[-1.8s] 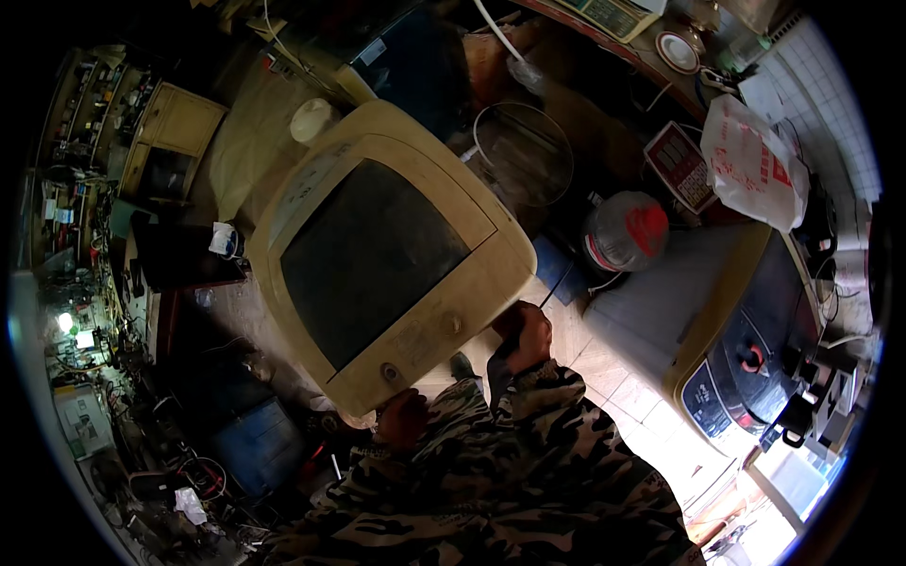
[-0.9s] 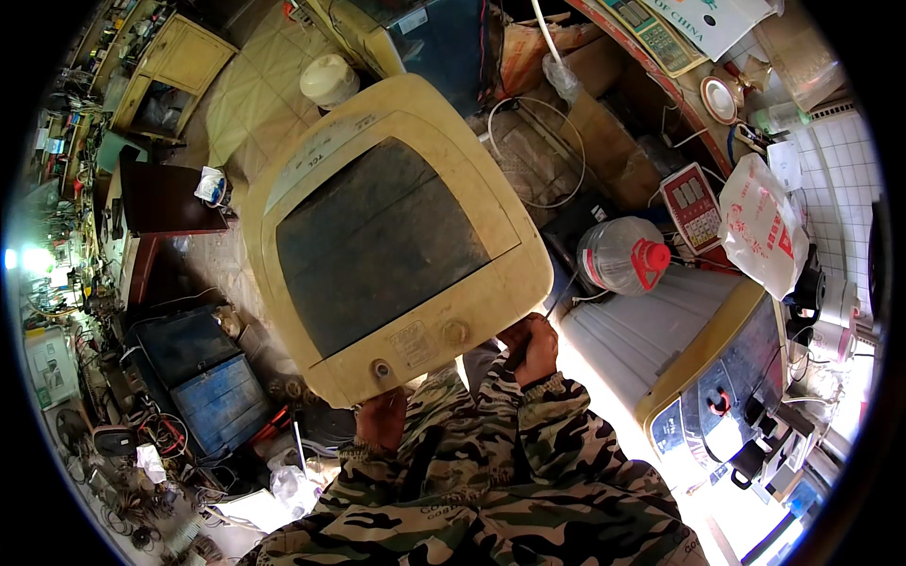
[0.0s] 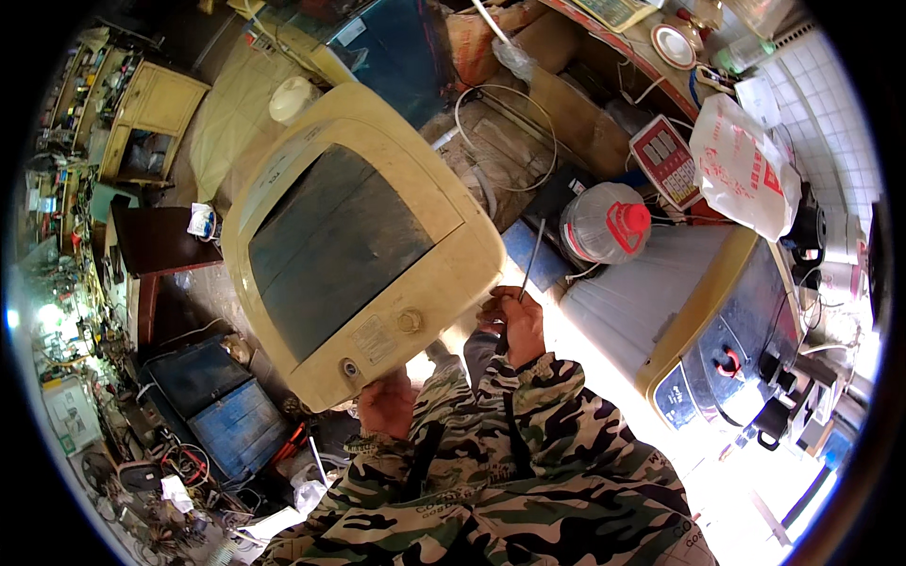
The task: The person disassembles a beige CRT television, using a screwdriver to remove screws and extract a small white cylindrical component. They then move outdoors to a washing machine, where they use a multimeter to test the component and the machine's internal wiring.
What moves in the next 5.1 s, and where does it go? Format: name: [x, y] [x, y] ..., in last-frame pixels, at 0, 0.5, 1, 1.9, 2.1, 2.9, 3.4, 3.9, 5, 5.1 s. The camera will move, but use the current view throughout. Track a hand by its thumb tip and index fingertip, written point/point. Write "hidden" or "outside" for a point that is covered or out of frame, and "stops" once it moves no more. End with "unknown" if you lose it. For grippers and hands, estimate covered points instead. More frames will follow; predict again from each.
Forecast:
beige plastic cover panel: [391, 331] [386, 325] [384, 326] [404, 337] [415, 333] [399, 272] stops
long black-handled screwdriver: [518, 300] [543, 313] [513, 271] [546, 288] [561, 259] [590, 318] [570, 366] [504, 414] [246, 346] [246, 324]
left hand: [379, 384]/[378, 356] [376, 380]/[371, 353] [376, 381]/[376, 358] [406, 406]/[394, 374] [416, 393]/[399, 363] [385, 285]/[399, 271] [452, 352]/[453, 336] [382, 417]/[382, 406] [239, 331]/[248, 349] [246, 300]/[251, 315]
right hand: [505, 296]/[494, 293] [555, 324]/[564, 328] [535, 297]/[541, 299] [536, 262]/[522, 269] [551, 243]/[532, 250] [580, 298]/[575, 316] [555, 358]/[546, 369] [492, 435]/[497, 426] [294, 444]/[303, 434] [307, 442]/[316, 435]

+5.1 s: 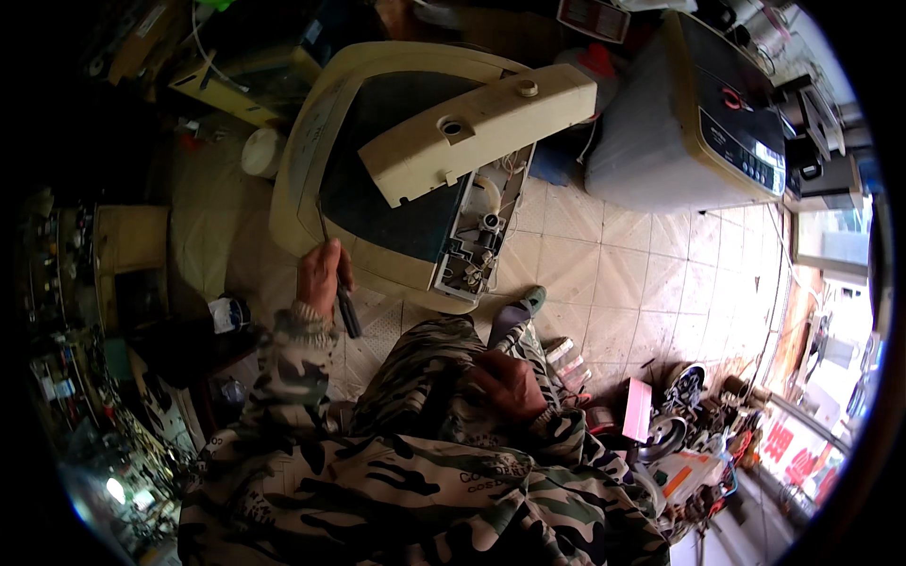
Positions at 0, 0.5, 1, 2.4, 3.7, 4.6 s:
long black-handled screwdriver: [340, 286] [354, 223] hidden [365, 216] stops
left hand: [334, 240]/[344, 265] [351, 190]/[340, 189] [331, 203]/[314, 202] [381, 390]/[391, 387] [408, 394]/[417, 397] [334, 440]/[335, 425]
right hand: [475, 375]/[477, 368] [496, 366]/[498, 365] [527, 351]/[526, 351] [510, 320]/[515, 314] [318, 356]/[317, 353] [452, 412]/[452, 409]

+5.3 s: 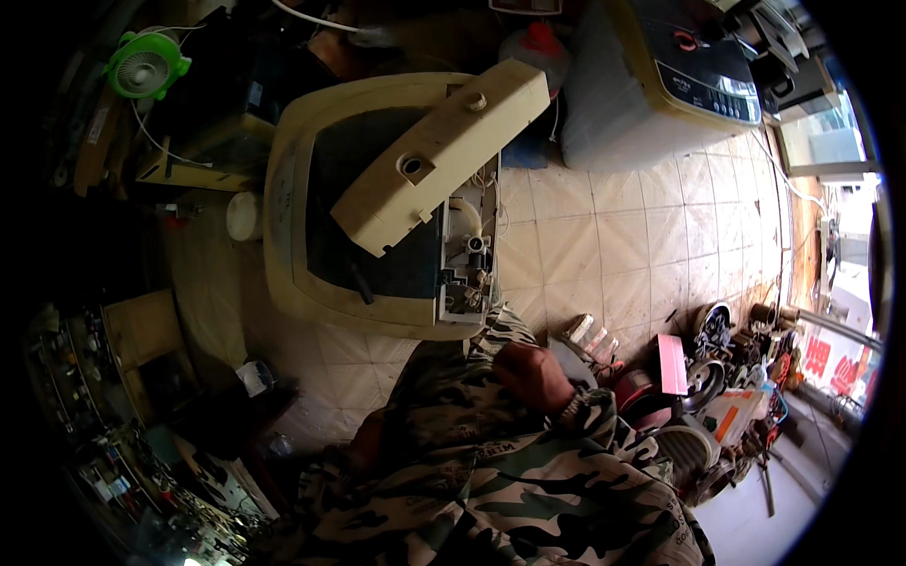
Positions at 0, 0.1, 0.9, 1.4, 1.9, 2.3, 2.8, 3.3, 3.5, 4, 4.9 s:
red-and-black-handled screwdriver: hidden hidden [354, 391] [523, 327] [520, 273] [515, 259] [515, 257] [507, 241] [501, 246] [506, 244] [485, 241]
left hand: [410, 426]/[410, 409] [404, 428]/[401, 410] [287, 385]/[306, 383] [439, 306]/[435, 284] [451, 290]/[445, 270] [451, 291]/[443, 270] [452, 289]/[444, 270] [457, 288]/[447, 268] [462, 291]/[452, 271] [463, 288]/[452, 269] [454, 286]/[442, 269]
right hand: [505, 367]/[509, 363] [472, 381]/[479, 376] [384, 414]/[382, 370] [524, 337]/[533, 327] [530, 285]/[538, 280] [522, 267]/[532, 265] [521, 264]/[531, 263] [507, 247]/[534, 254] [519, 263]/[528, 259] [506, 249]/[525, 244] [493, 255]/[480, 237]

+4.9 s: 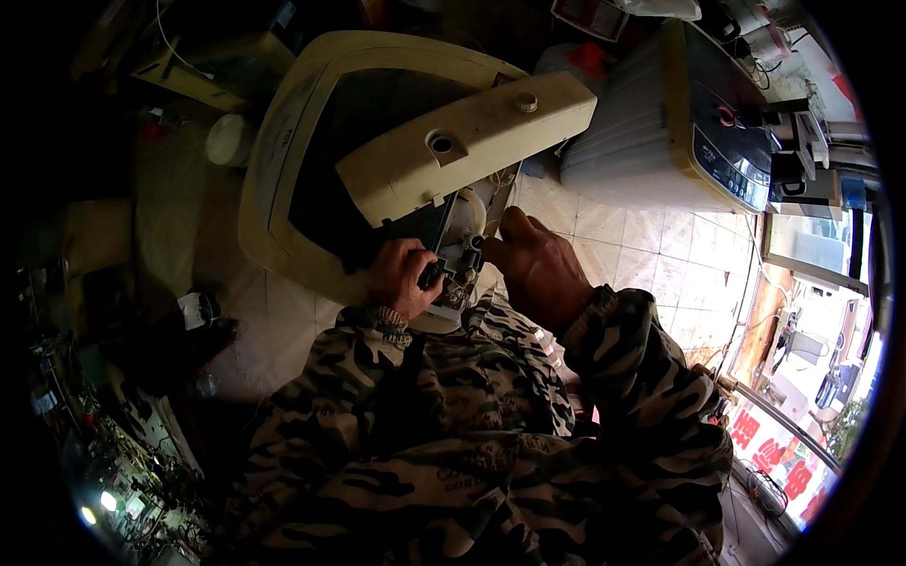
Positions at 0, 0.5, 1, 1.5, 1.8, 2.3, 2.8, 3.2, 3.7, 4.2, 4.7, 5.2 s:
red-and-black-handled screwdriver: [495, 246] [500, 243] [495, 239] [508, 250] [511, 255] [504, 255] [505, 258] [482, 247] [476, 240] [461, 248] [470, 241] [484, 241]
left hand: [437, 276]/[432, 257] [436, 276]/[431, 258] [432, 275]/[428, 257] [485, 264]/[484, 235] [486, 249]/[488, 239] [484, 252]/[484, 240] [447, 271]/[451, 270] [464, 287]/[469, 290] [464, 286]/[469, 286] [465, 289]/[471, 286] [469, 286]/[475, 286] [473, 287]/[479, 286]
right hand: [500, 262]/[493, 241] [515, 255]/[517, 239] [504, 259]/[507, 238] [522, 261]/[521, 238] [520, 266]/[519, 246] [515, 265]/[522, 260] [512, 262]/[521, 258] [488, 251]/[500, 251] [480, 250]/[493, 252] [466, 250]/[481, 252] [478, 245]/[487, 242] [490, 250]/[510, 249]

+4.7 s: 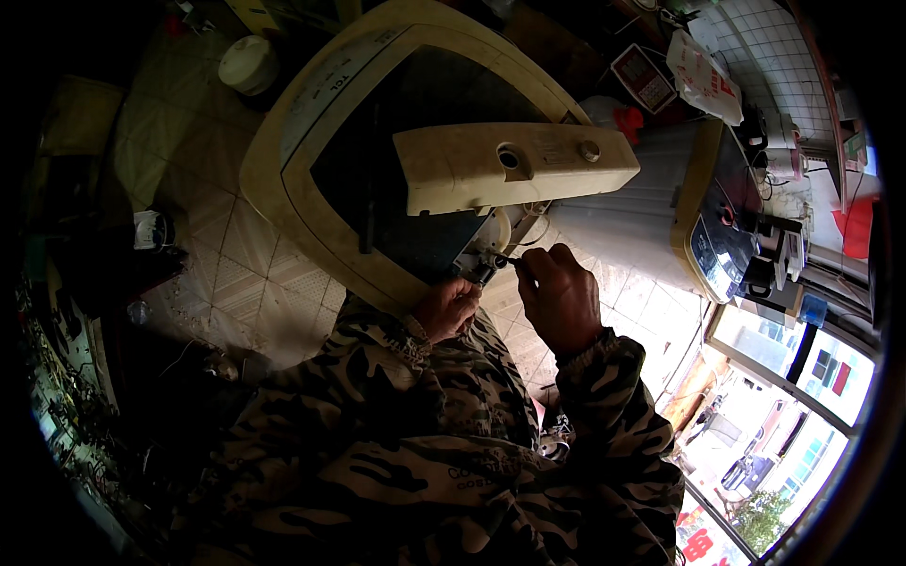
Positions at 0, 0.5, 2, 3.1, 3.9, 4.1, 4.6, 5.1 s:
left hand: [478, 298]/[479, 298] [483, 300]/[484, 300] [483, 291]/[479, 293] [480, 251]/[481, 246] [484, 250]/[484, 247] [483, 251]/[484, 247] [482, 251]/[484, 246] [485, 250]/[489, 240]
right hand: [524, 268]/[532, 268] [526, 274]/[542, 279] [513, 268]/[523, 261] [517, 273]/[516, 256] [521, 266]/[528, 259] [513, 267]/[528, 256] [514, 265]/[525, 252] [533, 260]/[541, 253]

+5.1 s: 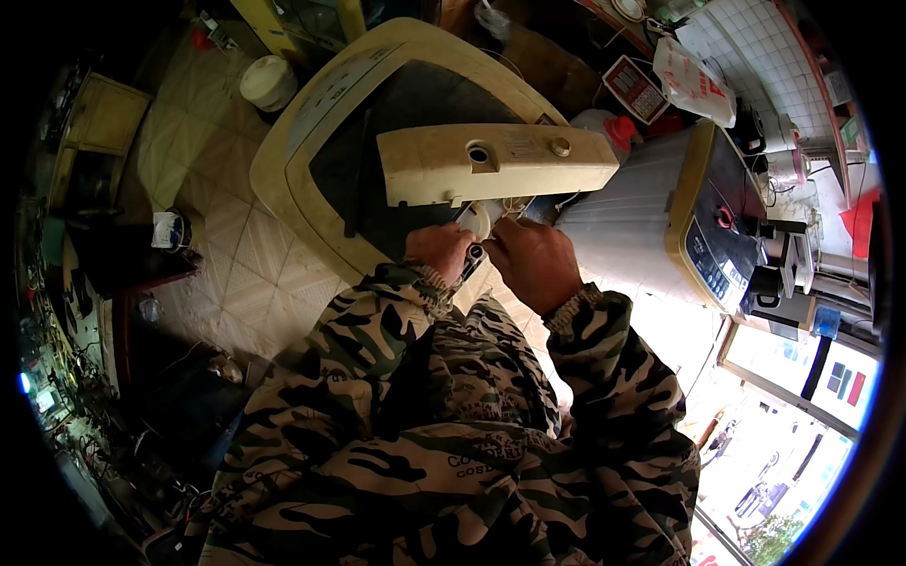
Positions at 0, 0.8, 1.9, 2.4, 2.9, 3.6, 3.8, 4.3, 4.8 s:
red-and-black-handled screwdriver: [488, 242] [528, 320] [506, 319] [494, 294] [518, 265] [508, 268] [504, 270] [501, 274] [486, 266]
small white inlet valve: [474, 255] [463, 260] [459, 217] [478, 214] [496, 232] [502, 223] [505, 223] [505, 226] [490, 225]
left hand: [464, 245]/[468, 236] [462, 278]/[442, 258] [454, 227]/[437, 240] [469, 212]/[452, 234] [481, 258]/[481, 249] [494, 239]/[488, 244] [498, 238]/[493, 243] [497, 241]/[492, 246] [495, 245]/[478, 250]
right hand: [496, 242]/[505, 236] [511, 316]/[507, 322] [495, 319]/[495, 328] [481, 292]/[477, 299] [510, 257]/[497, 260] [492, 256]/[498, 247] [489, 257]/[491, 251] [492, 258]/[490, 254] [474, 259]/[470, 258]

